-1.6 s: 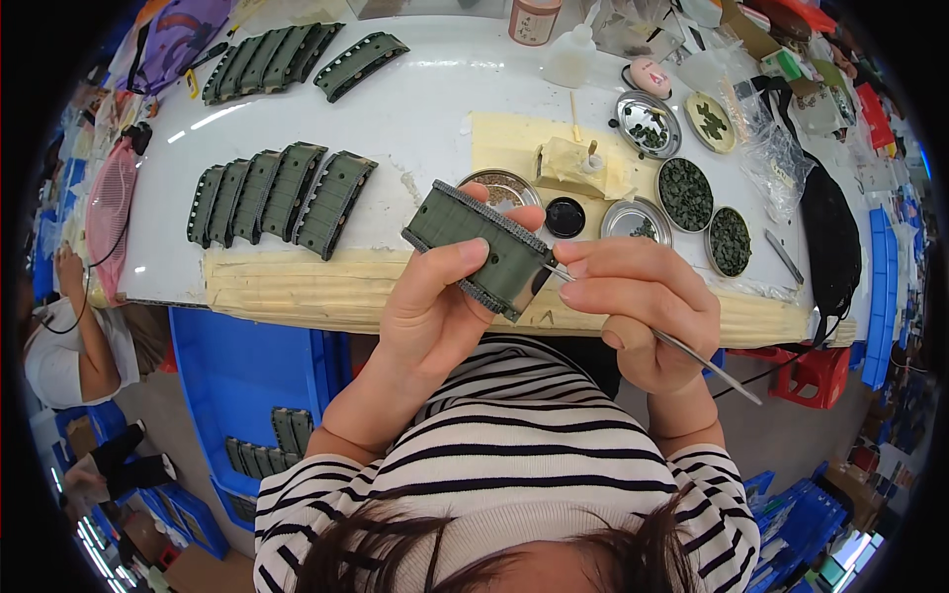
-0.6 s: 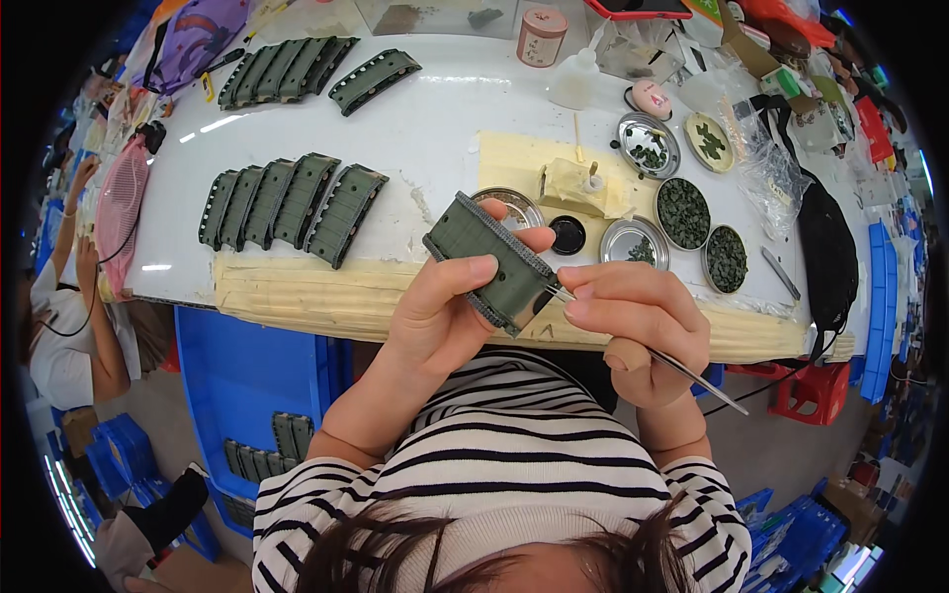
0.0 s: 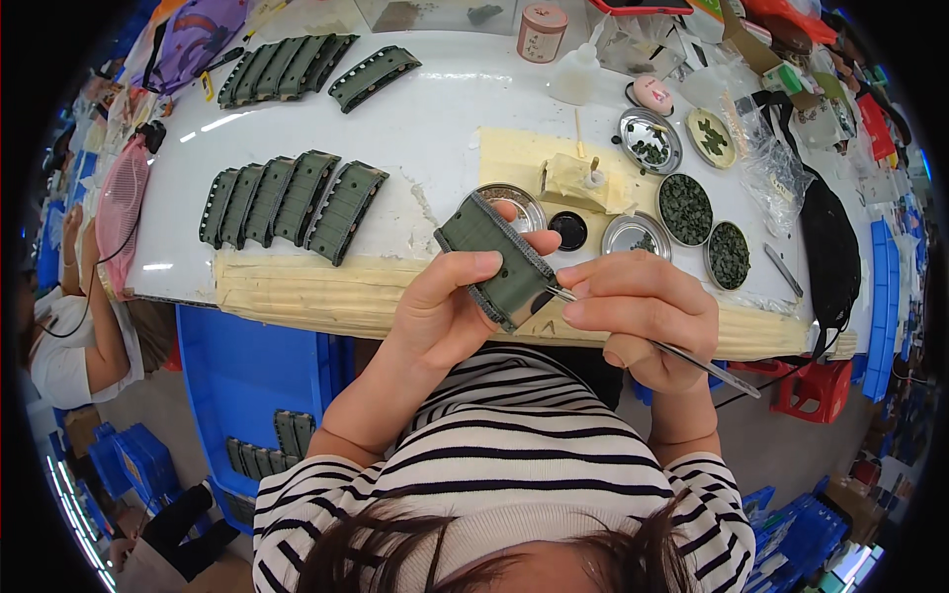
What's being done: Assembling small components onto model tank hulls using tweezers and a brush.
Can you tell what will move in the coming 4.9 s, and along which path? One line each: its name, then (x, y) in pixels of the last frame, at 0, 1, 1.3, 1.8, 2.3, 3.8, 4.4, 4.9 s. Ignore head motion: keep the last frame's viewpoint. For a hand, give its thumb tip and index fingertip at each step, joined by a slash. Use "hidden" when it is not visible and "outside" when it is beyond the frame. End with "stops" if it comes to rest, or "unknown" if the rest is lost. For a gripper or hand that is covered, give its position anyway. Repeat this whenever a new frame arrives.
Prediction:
green model tank hull: (497, 261) (494, 257) (493, 258) (493, 258) (499, 258) (487, 285) (493, 251) (491, 244)
metal tweezers: (654, 342) (643, 350) (639, 353) (640, 350) (645, 342) (602, 280) (634, 272) (632, 277)
left hand: (487, 258)/(505, 204) (484, 259)/(490, 197) (484, 259)/(490, 197) (479, 258)/(492, 196) (482, 256)/(497, 199) (464, 237)/(500, 262) (492, 240)/(509, 262) (498, 245)/(510, 258)
right hand: (600, 340)/(573, 309) (580, 345)/(578, 298) (578, 340)/(576, 299) (572, 356)/(570, 304) (601, 367)/(571, 300) (540, 279)/(521, 258) (585, 253)/(551, 251) (597, 259)/(548, 252)

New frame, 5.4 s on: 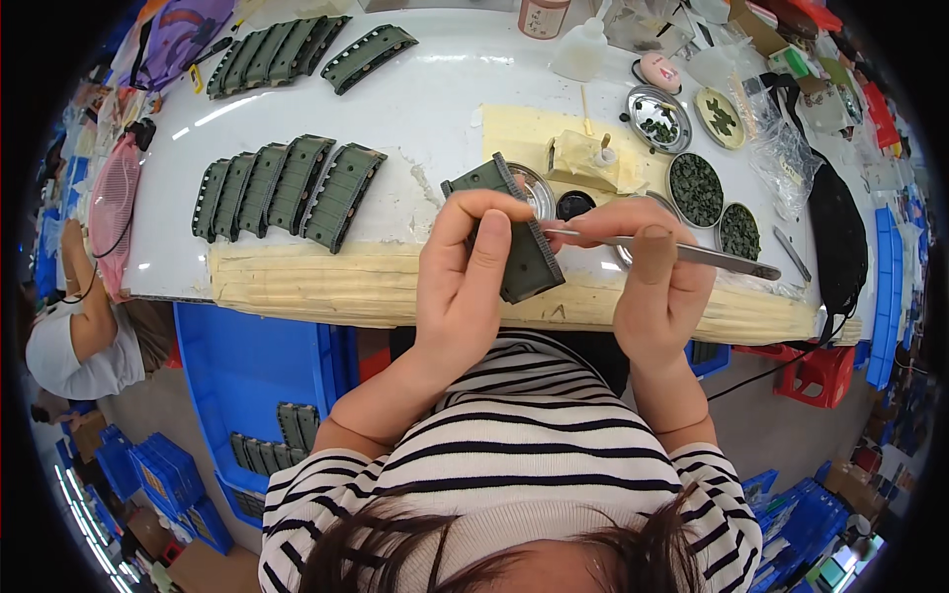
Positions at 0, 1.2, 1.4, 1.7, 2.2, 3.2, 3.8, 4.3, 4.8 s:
green model tank hull: (506, 227) (470, 229) (480, 228) (479, 225) (479, 225) (487, 227) (454, 136) (488, 114) (492, 114)
metal tweezers: (661, 249) (683, 331) (648, 325) (641, 321) (634, 321) (621, 352) (720, 286) (693, 292) (682, 295)
left hand: (506, 222)/(515, 195) (455, 203)/(456, 169) (470, 202)/(464, 172) (471, 201)/(459, 172) (466, 200)/(464, 171) (470, 203)/(475, 172) (374, 128)/(460, 99) (414, 112)/(502, 118) (412, 112)/(502, 119)
right hand: (628, 227)/(585, 228) (621, 312)/(599, 292) (576, 320)/(555, 291) (576, 306)/(552, 285) (568, 307)/(548, 281) (573, 355)/(549, 293) (760, 314)/(669, 232) (719, 318)/(633, 247) (691, 307)/(615, 243)

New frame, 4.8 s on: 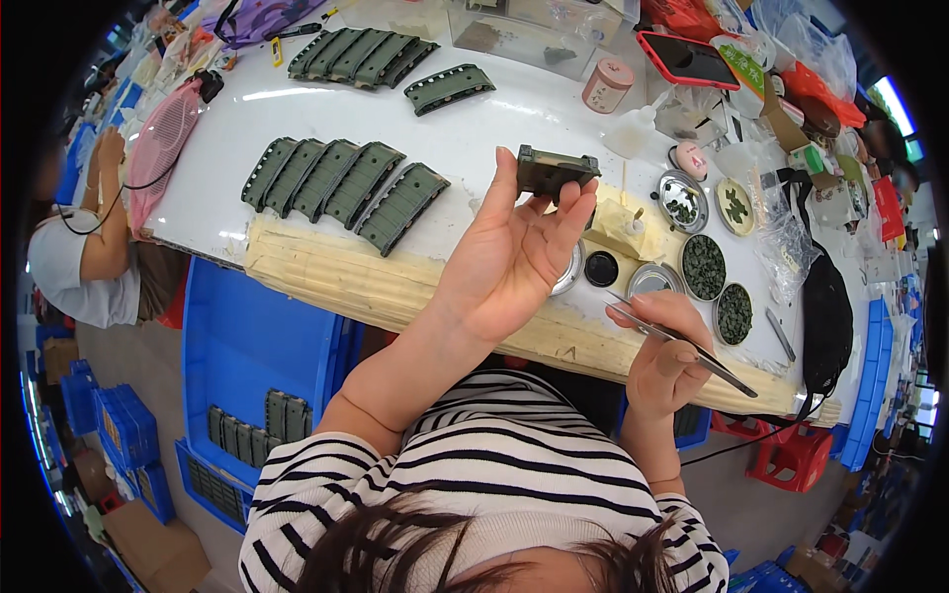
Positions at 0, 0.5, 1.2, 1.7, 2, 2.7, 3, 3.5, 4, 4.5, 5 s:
green model tank hull: (556, 172) (561, 173) (555, 205) (552, 206) (553, 207) (554, 207) (552, 207) (554, 206) (576, 218) (579, 205) (575, 198)
metal tweezers: (682, 342) (681, 347) (710, 308) (705, 308) (707, 306) (711, 293) (709, 294) (702, 314) (707, 347) (704, 368) (697, 366)
left hand: (492, 152)/(562, 178) (496, 151)/(563, 177) (528, 197)/(519, 158) (528, 199)/(511, 156) (527, 197)/(516, 157) (531, 200)/(518, 157) (529, 201)/(517, 158) (527, 197)/(517, 156) (511, 188)/(560, 165) (519, 178)/(580, 186) (519, 172)/(583, 192)
right hand: (689, 350)/(634, 296) (678, 343)/(631, 293) (711, 295)/(659, 256) (702, 288)/(650, 259) (702, 291)/(652, 260) (717, 275)/(653, 256) (709, 274)/(651, 256) (682, 290)/(647, 264) (700, 368)/(661, 283) (673, 387)/(661, 299) (681, 375)/(659, 295)

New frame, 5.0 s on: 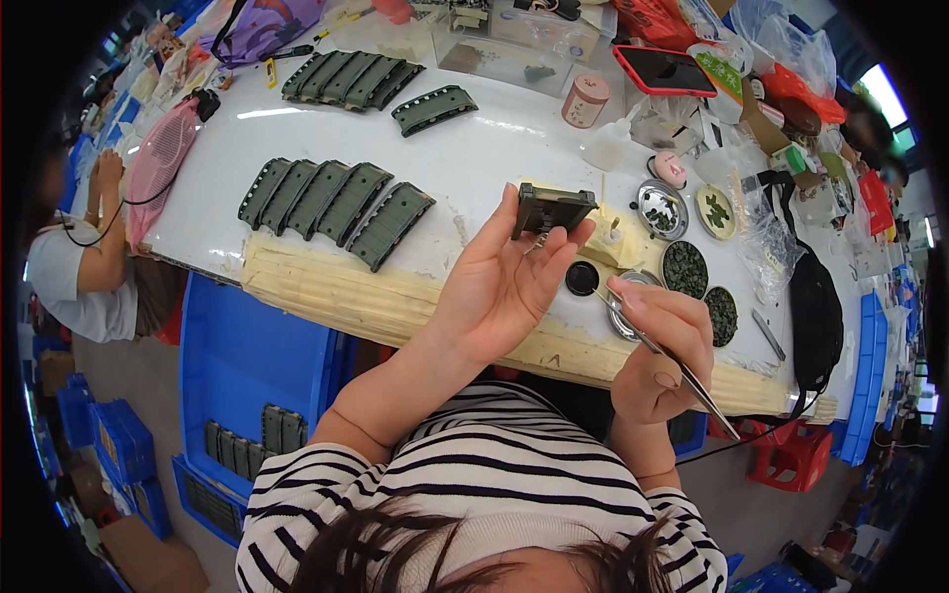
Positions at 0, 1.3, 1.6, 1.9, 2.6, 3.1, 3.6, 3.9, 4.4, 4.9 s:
green model tank hull: (552, 211) (560, 240) (561, 241) (560, 240) (561, 241) (560, 240) (552, 219) (548, 222) (551, 228) (540, 261)
metal tweezers: (670, 362) (654, 364) (654, 365) (657, 363) (663, 364) (660, 366) (690, 332) (684, 327) (666, 322) (658, 359)
left hand: (498, 188)/(560, 205) (500, 223)/(527, 189) (503, 226)/(527, 184) (508, 228)/(527, 185) (514, 222)/(522, 185) (501, 218)/(530, 185) (491, 204)/(561, 210) (492, 205)/(564, 216) (493, 209)/(557, 217) (491, 245)/(521, 197)
right hand: (654, 371)/(631, 297) (610, 360)/(613, 306) (611, 362)/(615, 307) (627, 353)/(615, 307) (639, 352)/(617, 306) (616, 358)/(611, 305) (692, 343)/(677, 266) (663, 312)/(658, 260) (644, 306)/(643, 267) (600, 345)/(616, 308)

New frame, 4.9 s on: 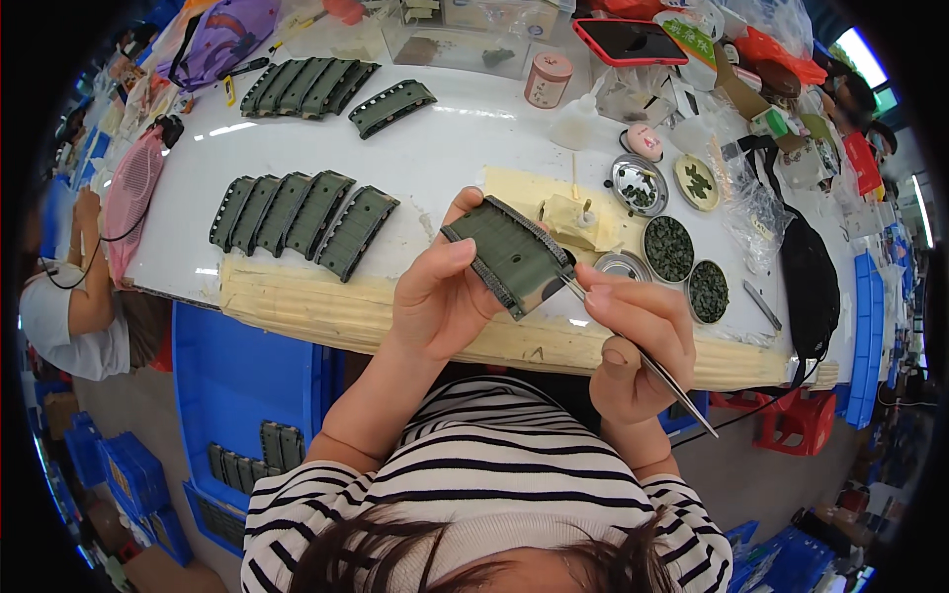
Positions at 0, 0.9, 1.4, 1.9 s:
green model tank hull: (509, 255) (510, 260) (511, 260) (501, 217)
metal tweezers: (641, 351) (633, 359) (635, 358) (666, 353)
left hand: (454, 244)/(483, 189) (459, 246)/(490, 192) (461, 247)/(490, 191) (440, 202)/(517, 209)
right hand: (577, 341)/(590, 300) (569, 356)/(581, 313) (568, 356)/(583, 314) (632, 372)/(623, 305)

